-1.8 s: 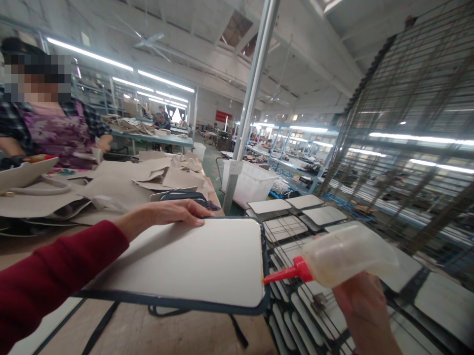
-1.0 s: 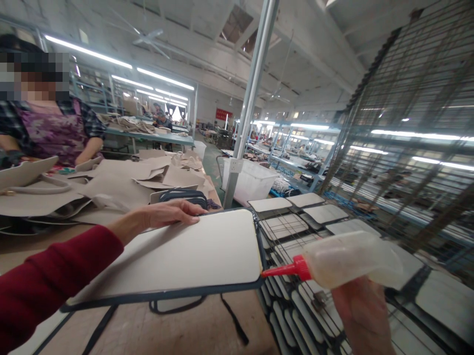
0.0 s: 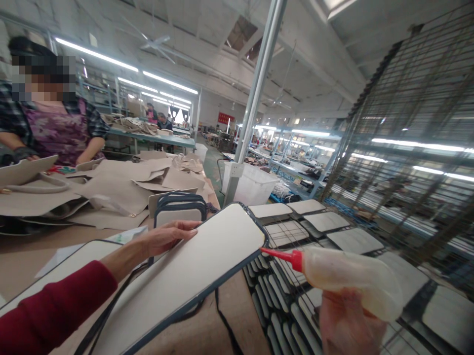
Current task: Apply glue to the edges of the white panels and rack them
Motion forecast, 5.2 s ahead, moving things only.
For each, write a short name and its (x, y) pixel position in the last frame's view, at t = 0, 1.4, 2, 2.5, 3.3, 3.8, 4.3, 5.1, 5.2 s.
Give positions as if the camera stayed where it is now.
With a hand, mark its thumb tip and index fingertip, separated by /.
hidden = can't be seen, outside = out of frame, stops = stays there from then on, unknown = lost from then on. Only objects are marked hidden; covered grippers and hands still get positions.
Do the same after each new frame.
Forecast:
glue bottle with red nozzle: (341, 273) (303, 270) (297, 275) (293, 284) (288, 298) hidden hidden (261, 272) (279, 278)
white panel with dark trim: (189, 276) (189, 288) (195, 290) (199, 283) (205, 266) (199, 252) (197, 255) (168, 276) (163, 270)
left hand: (200, 234)/(210, 227) (200, 237)/(207, 230) (203, 234)/(207, 228) (203, 231)/(207, 227) (203, 226)/(205, 223) (193, 215)/(195, 210) (191, 216)/(193, 209) (180, 228)/(182, 220) (172, 228)/(174, 219)
right hand: (349, 278)/(351, 267) (310, 275)/(315, 260) (303, 281)/(309, 262) unknown

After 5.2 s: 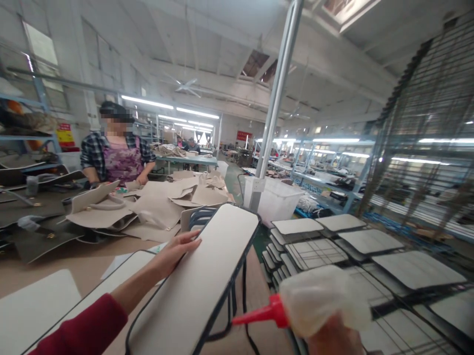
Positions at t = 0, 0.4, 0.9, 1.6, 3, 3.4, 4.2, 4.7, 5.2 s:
glue bottle with red nozzle: (315, 301) (374, 267) (325, 241) (294, 233) (313, 251) (293, 266) (267, 294) (265, 282) (265, 284)
white panel with dark trim: (199, 280) (185, 297) (189, 292) (181, 308) (182, 299) (196, 288) (222, 291) (226, 290) (219, 296)
left hand: (206, 241)/(206, 232) (190, 257)/(197, 246) (192, 255)/(200, 246) (192, 261)/(208, 257) (190, 254)/(199, 246) (201, 249)/(204, 241) (221, 253)/(220, 244) stops
right hand: (331, 304)/(321, 287) (382, 273)/(373, 257) (330, 244)/(328, 224) (299, 231)/(294, 216) (317, 251)/(319, 242) (303, 265)/(298, 256) (275, 293)/(283, 278) (274, 279)/(280, 269) (274, 273)/(282, 263)

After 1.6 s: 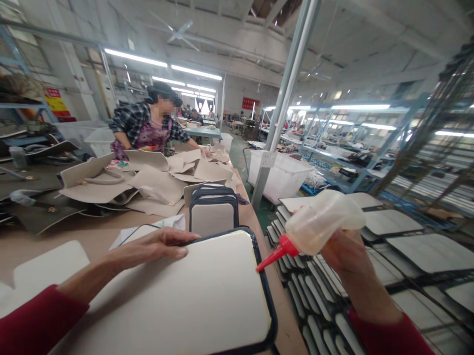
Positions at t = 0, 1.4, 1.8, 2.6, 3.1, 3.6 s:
glue bottle with red nozzle: (320, 224) (341, 245) (314, 261) (277, 284) (275, 271) (276, 274)
white panel with dark trim: (178, 306) (183, 286) (199, 273) (227, 278) (231, 278) (224, 284)
left hand: (190, 252)/(209, 244) (189, 239)/(200, 228) (202, 234)/(206, 223) (225, 239)/(224, 227) (229, 237)/(228, 230) (224, 238)/(226, 230)
right hand: (331, 224)/(319, 201) (350, 247)/(349, 233) (329, 263)/(319, 249) (288, 287)/(295, 266) (287, 271)/(292, 257) (288, 265)/(295, 251)

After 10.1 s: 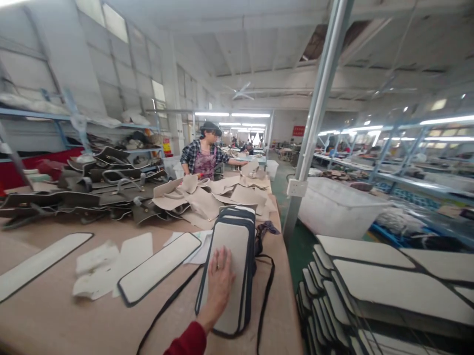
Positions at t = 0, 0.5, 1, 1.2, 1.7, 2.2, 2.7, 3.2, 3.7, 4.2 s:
glue bottle with red nozzle: hidden hidden (371, 313) (369, 287) (337, 268) (316, 271) (345, 297) (337, 293) (328, 294) (323, 304)
white panel with dark trim: (227, 276) (227, 279) (236, 282) (218, 283) (193, 272) (183, 271) (180, 268) (180, 268) (180, 272) (180, 273)
left hand: (226, 277)/(231, 256) (223, 243)/(215, 231) (231, 250)/(230, 241) (245, 257)/(251, 248) (226, 282)/(246, 287) (214, 286)/(235, 295) (218, 266)/(235, 270) (221, 256)/(235, 261) (222, 254)/(234, 259) (222, 252)/(234, 258)

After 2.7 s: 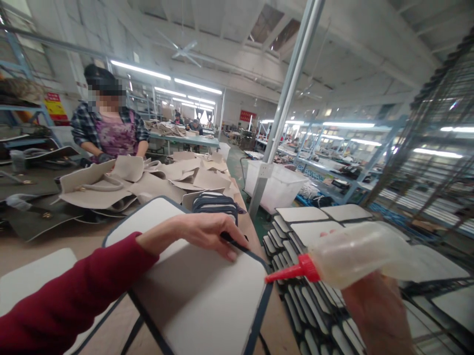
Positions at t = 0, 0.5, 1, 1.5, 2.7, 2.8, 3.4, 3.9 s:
glue bottle with red nozzle: (354, 254) (346, 253) (338, 255) (339, 264) (344, 277) (345, 277) (352, 280) (352, 272)
white panel with dark trim: (189, 286) (187, 286) (185, 290) (184, 291) (177, 274) (178, 274) (177, 280) (198, 284)
left hand: (239, 265)/(252, 261) (236, 253)/(247, 252) (234, 249)/(242, 251) (231, 247)/(241, 250) (225, 234)/(234, 235) (225, 232)/(234, 232) (222, 225)/(232, 222) (226, 228)/(233, 223)
right hand: (362, 257)/(357, 232) (353, 255)/(351, 233) (345, 260)/(343, 238) (346, 265)/(343, 242) (341, 277)/(341, 252) unknown

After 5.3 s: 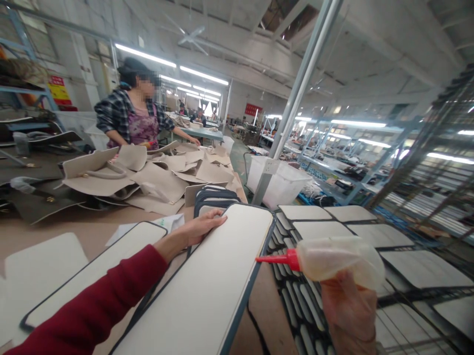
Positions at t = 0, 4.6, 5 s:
glue bottle with red nozzle: (335, 259) (355, 304) (329, 297)
white panel with dark trim: (207, 296) (266, 212) (286, 235)
left hand: (232, 217)/(225, 218) (233, 187)/(233, 183) (251, 229)/(251, 217)
right hand: (339, 262)/(342, 256) (378, 307)/(359, 292) (342, 304)/(328, 290)

